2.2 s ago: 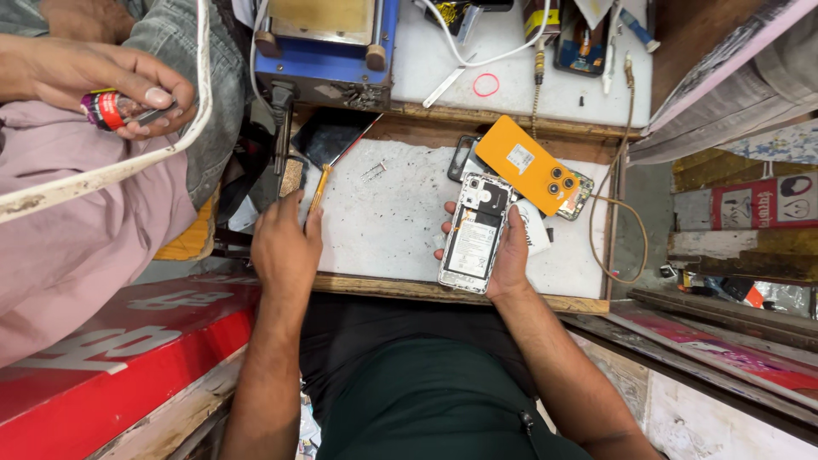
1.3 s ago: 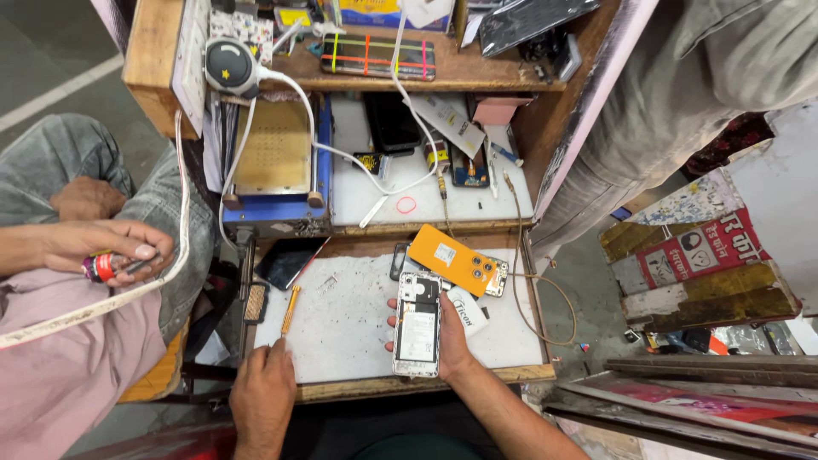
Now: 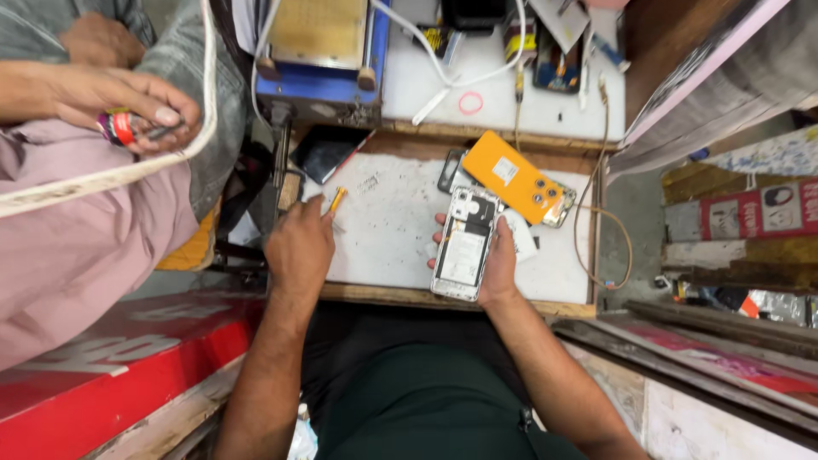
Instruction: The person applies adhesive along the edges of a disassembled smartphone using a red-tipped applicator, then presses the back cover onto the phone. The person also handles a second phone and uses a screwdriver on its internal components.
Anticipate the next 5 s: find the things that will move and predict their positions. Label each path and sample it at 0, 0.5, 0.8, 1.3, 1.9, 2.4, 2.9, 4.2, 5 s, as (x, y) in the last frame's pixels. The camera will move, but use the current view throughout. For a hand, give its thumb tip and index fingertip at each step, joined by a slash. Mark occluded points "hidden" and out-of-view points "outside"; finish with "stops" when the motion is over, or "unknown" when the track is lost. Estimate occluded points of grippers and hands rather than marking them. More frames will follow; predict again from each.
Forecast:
opened smartphone with exposed battery: (465, 244) (464, 243) (464, 243) (466, 242) (464, 241) (461, 240) (459, 238) (460, 206) (460, 213)
gold screwdriver with red tip: (330, 212) (326, 214) (325, 207) (309, 237) (310, 237) (317, 237) (347, 242) (440, 265) (407, 229)
left hand: (337, 206)/(326, 189) (340, 218)/(322, 204) (340, 206)/(322, 186) (330, 220)/(297, 199) (335, 220)/(279, 192) (331, 234)/(328, 212) (354, 244)/(347, 234) (439, 271)/(442, 254) (430, 241)/(385, 187)
right hand: (505, 192)/(440, 182) (504, 195)/(443, 184) (505, 196)/(446, 185) (507, 198)/(444, 187) (504, 197)/(445, 185) (502, 196)/(442, 187) (499, 195)/(441, 185) (506, 181)/(449, 163) (510, 183)/(448, 167)

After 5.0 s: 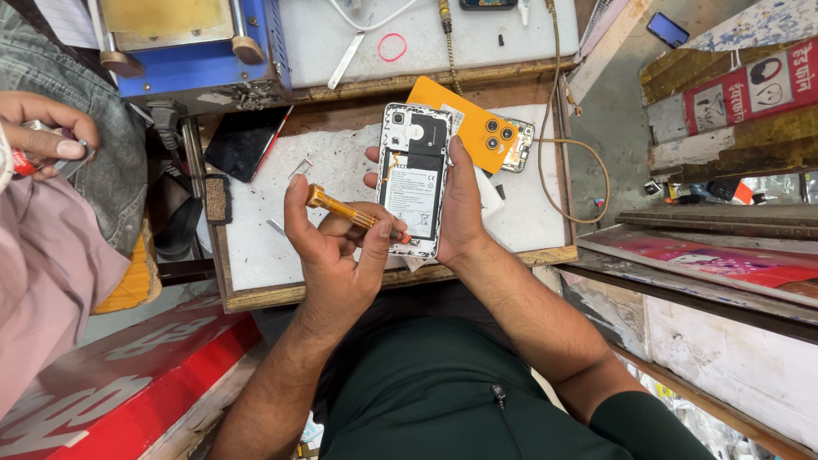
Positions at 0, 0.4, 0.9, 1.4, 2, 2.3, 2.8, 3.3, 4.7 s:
opened smartphone with exposed battery: (414, 180) (411, 179) (408, 179) (408, 178) (411, 174) (410, 175) (371, 201) (374, 192) (412, 188)
gold screwdriver with red tip: (354, 216) (356, 210) (354, 210) hidden hidden hidden (379, 245) (376, 239) hidden
left hand: (382, 224)/(311, 178) (383, 223)/(323, 179) (380, 220)/(321, 178) (420, 247)/(422, 240) (422, 234)/(413, 204) (414, 231)/(410, 196) (382, 244)/(376, 209) (381, 243)/(374, 209) (428, 246)/(442, 210)
right hand: (460, 135)/(390, 131) (457, 130)/(388, 125) (454, 129)/(386, 125) (450, 128)/(383, 123) (455, 124)/(385, 122) (452, 126)/(385, 124) (402, 138)/(340, 144) (408, 130)/(341, 135) (447, 131)/(384, 132)

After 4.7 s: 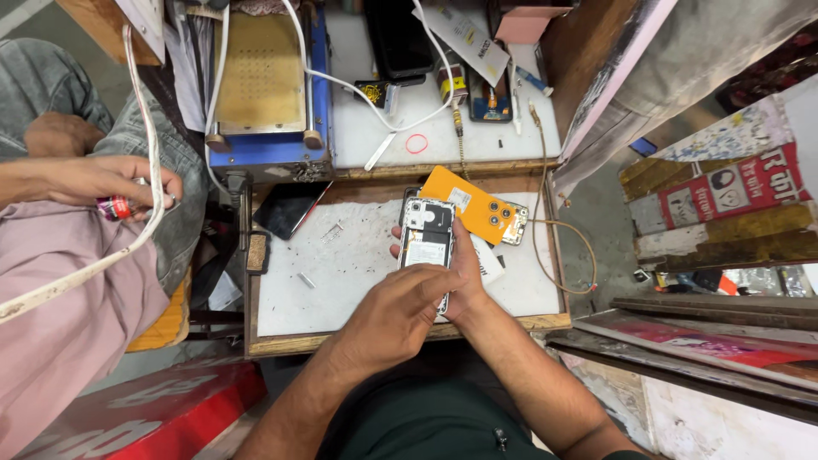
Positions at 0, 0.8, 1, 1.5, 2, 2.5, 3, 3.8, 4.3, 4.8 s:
opened smartphone with exposed battery: (426, 253) (422, 265) (426, 258) (431, 260) (426, 262) (417, 273) (444, 248) (443, 249) (448, 259) (451, 264)
gold screwdriver with red tip: hidden (289, 285) (279, 287) (331, 251) (325, 251) (369, 250) (404, 264) (404, 264) (404, 264) (282, 251)
left hand: (439, 302)/(455, 268) (308, 273)/(292, 259) (306, 276)/(247, 248) (355, 246)/(302, 208) (347, 247)/(291, 211) (376, 259)/(364, 236) (357, 256)/(358, 243) (382, 281)/(380, 284) (371, 273)/(370, 253) (319, 252)/(273, 224)
right hand: (458, 207)/(404, 206) (436, 218)/(386, 211) (443, 218)/(393, 210) (457, 218)/(400, 215) (453, 216)/(395, 213) (446, 213)/(374, 216) (491, 204)/(407, 198) (489, 224)/(415, 208) (486, 229)/(412, 220) (486, 222)/(421, 221)

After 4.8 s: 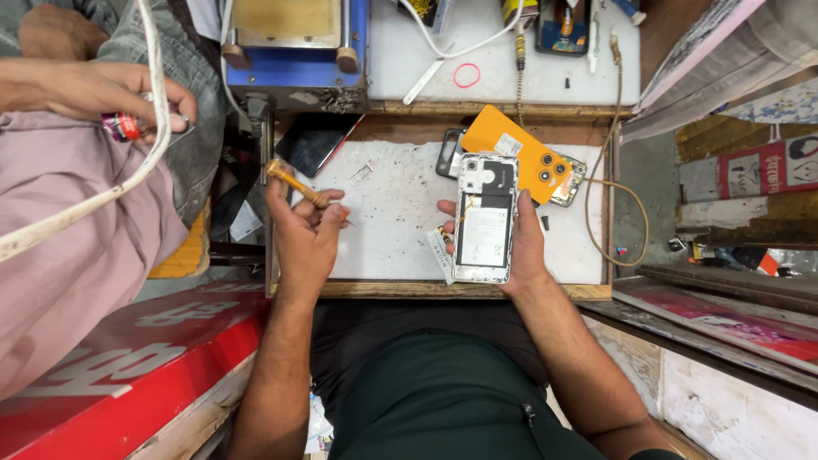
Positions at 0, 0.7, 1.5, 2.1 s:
gold screwdriver with red tip: (305, 192) (346, 173) (396, 211) (391, 207)
left hand: (343, 193)/(296, 158) (375, 176)/(305, 126) (422, 240)/(348, 183) (414, 236)/(349, 184)
right hand: (532, 176)/(457, 168) (519, 190)/(456, 179) (527, 190)/(464, 180) (528, 191)/(465, 180)

